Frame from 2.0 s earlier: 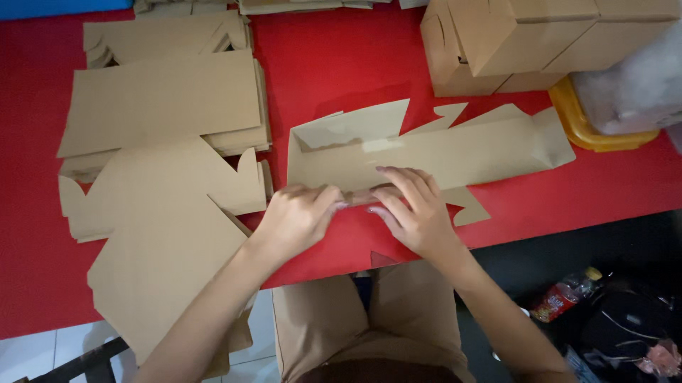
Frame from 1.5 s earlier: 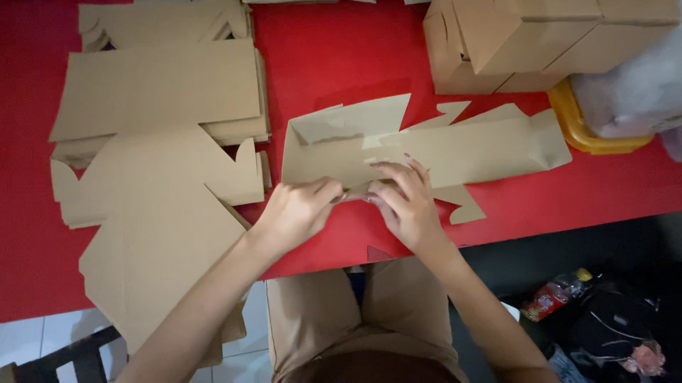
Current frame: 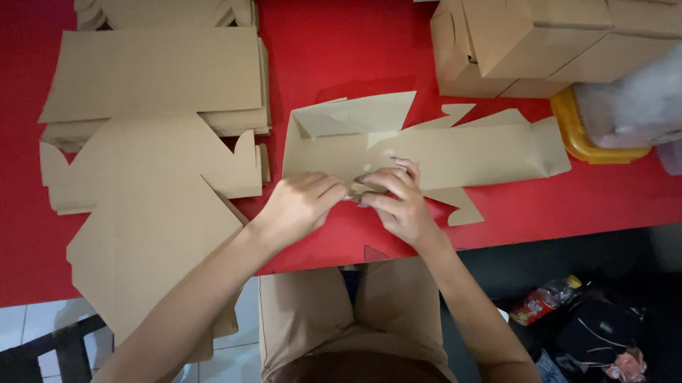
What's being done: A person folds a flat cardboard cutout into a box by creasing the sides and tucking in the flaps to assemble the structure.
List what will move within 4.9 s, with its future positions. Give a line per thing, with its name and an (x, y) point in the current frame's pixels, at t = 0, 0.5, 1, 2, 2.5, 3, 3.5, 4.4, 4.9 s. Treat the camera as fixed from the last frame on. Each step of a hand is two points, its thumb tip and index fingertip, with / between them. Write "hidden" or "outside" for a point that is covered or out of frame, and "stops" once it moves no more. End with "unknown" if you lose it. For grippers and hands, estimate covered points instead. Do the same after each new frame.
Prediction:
brown cardboard box with hinged lid: (375, 154) (369, 150) (375, 158) (391, 215) (395, 249) (400, 217) (400, 216) (392, 209) (393, 205)
left hand: (332, 190)/(340, 198) (344, 195)/(346, 204) (341, 199)/(338, 204) (399, 318)/(379, 267) (352, 277)/(381, 256) (371, 264)/(392, 242) (357, 248)/(385, 235) (382, 233)/(385, 231) (392, 241)/(392, 229)
right hand: (361, 196)/(361, 202) (365, 188)/(361, 196) (366, 205)/(360, 213) (463, 168)/(455, 168) (489, 216)/(483, 214) (459, 233)/(461, 238) (461, 226)/(457, 230) (433, 230)/(428, 236) (425, 226)/(421, 232)

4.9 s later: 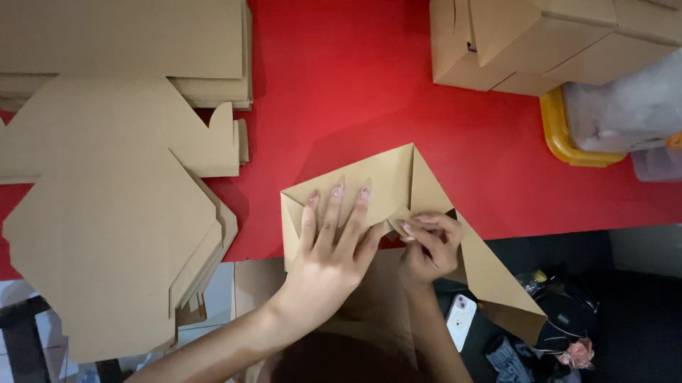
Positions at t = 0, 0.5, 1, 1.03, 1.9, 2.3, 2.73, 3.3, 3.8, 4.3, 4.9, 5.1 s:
brown cardboard box with hinged lid: (382, 194) (384, 178) (381, 182) (378, 174) (349, 100) (373, 91) (369, 92) (368, 94) (352, 161) (370, 180) (372, 186) (372, 187)
left hand: (379, 232)/(379, 219) (357, 218)/(379, 192) (307, 169)/(332, 140) (301, 163)/(327, 137) (339, 186)/(341, 142) (336, 154)/(337, 149) (337, 161)/(338, 151) (336, 162)/(334, 171) (404, 242)/(396, 196) (394, 153)/(398, 155) (397, 155)/(386, 167) (393, 157)/(385, 166)
right hand: (411, 217)/(407, 223) (410, 208)/(413, 198) (355, 198)/(353, 170) (358, 203)/(349, 181) (390, 176)/(405, 126) (404, 142)/(408, 143) (373, 156)/(374, 130) (383, 141)/(376, 140) (410, 209)/(388, 217) (440, 186)/(439, 201) (440, 170)/(430, 180) (435, 169)/(425, 173)

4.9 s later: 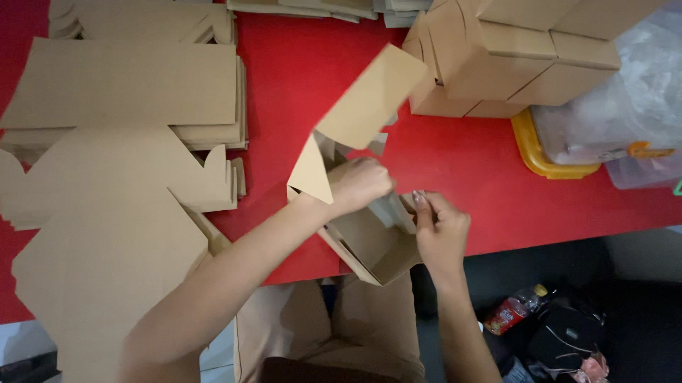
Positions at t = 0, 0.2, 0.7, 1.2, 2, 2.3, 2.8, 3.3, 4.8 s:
brown cardboard box with hinged lid: (360, 213) (360, 214) (351, 204) (328, 204) (383, 169) (386, 175) (390, 174) (388, 157) (364, 138)
left hand: (382, 183)/(374, 194) (379, 184)/(373, 193) (366, 166)/(362, 176) (362, 189)/(339, 174) (335, 207)/(337, 206) (351, 209)/(352, 213) (351, 214)/(356, 218) (346, 205)/(353, 205) (332, 183)/(346, 169)
right hand: (419, 193)/(411, 203) (414, 192)/(405, 197) (387, 210)/(386, 203) (378, 239)/(379, 237) (409, 232)/(411, 238) (391, 235)/(387, 239) (411, 215)/(407, 225) (391, 198)/(391, 210) (366, 175)/(362, 171)

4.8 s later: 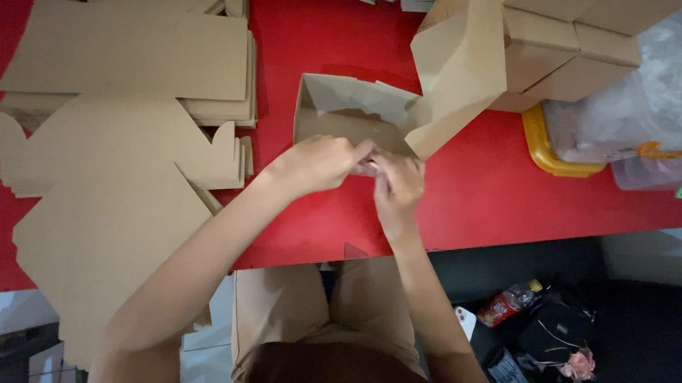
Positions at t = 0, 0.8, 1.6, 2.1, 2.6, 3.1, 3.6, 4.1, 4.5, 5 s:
brown cardboard box with hinged lid: (378, 122) (370, 130) (355, 156) (365, 162) (358, 165) (359, 172) (361, 170) (358, 169) (352, 167) (347, 168)
left hand: (342, 167)/(357, 153) (331, 177)/(336, 183) (299, 124)/(317, 75) (329, 182)/(321, 129) (323, 180)/(315, 133) (324, 217)/(346, 168) (350, 252)/(350, 163) (345, 239)/(344, 172) (342, 224)/(342, 177) (340, 200)/(341, 177)
right hand: (378, 161)/(375, 156) (401, 202)/(455, 175) (406, 118)/(399, 108) (371, 198)/(396, 129) (380, 208)/(390, 133) (385, 211)/(389, 133) (384, 214)/(388, 132) (388, 213)/(389, 134) (412, 183)/(396, 158) (381, 175)/(384, 149)

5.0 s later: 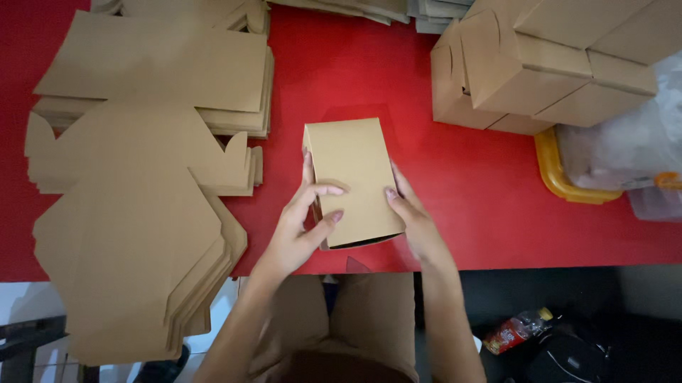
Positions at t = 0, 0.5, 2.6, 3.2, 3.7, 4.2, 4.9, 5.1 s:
flat brown cardboard cutout: (144, 133) (144, 133) (144, 133) (144, 133) (172, 119) (189, 127) (172, 120) (179, 107)
left hand: (342, 212)/(344, 189) (348, 187)/(326, 150) (420, 180)/(430, 160) (378, 238)/(392, 213) (106, 248)/(12, 247) (135, 275)/(50, 264) (187, 345)/(136, 286) (161, 366)/(181, 348)
right hand: (385, 190)/(389, 164) (347, 170)/(361, 127) unknown

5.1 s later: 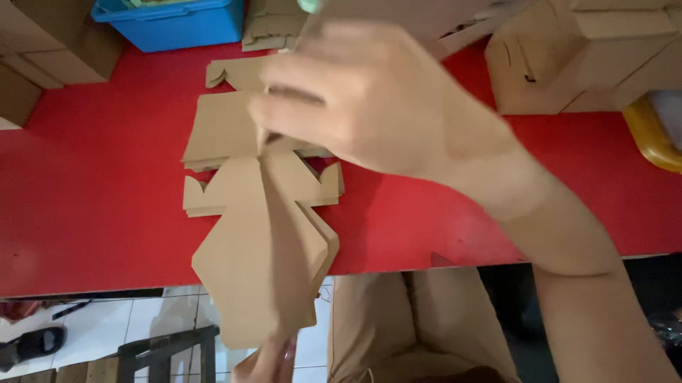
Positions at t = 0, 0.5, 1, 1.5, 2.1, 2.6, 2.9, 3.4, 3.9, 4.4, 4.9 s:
flat brown cardboard cutout: (275, 144) (356, 183) (391, 189) (392, 191) (405, 172) (424, 177) (423, 173) (425, 168) (424, 181) (425, 186) (423, 191)
left hand: (285, 340)/(298, 325) (351, 315)/(355, 298) (391, 344)/(366, 324) (367, 268)/(369, 267) (420, 258)/(390, 218) (388, 223)/(395, 207) (425, 235)/(421, 231) (413, 220)/(411, 248) (408, 215)/(408, 235) (409, 204)/(385, 159) (394, 190)/(387, 167)
right hand: (264, 97)/(281, 114) (321, 185)/(285, 138) (397, 162)/(386, 137) (459, 285)/(445, 274) (457, 257)/(456, 223) (455, 246)/(460, 214) (449, 245)/(444, 225) (455, 206)/(466, 225) (468, 192)/(470, 179) (455, 197)/(482, 156) (452, 197)/(476, 163)

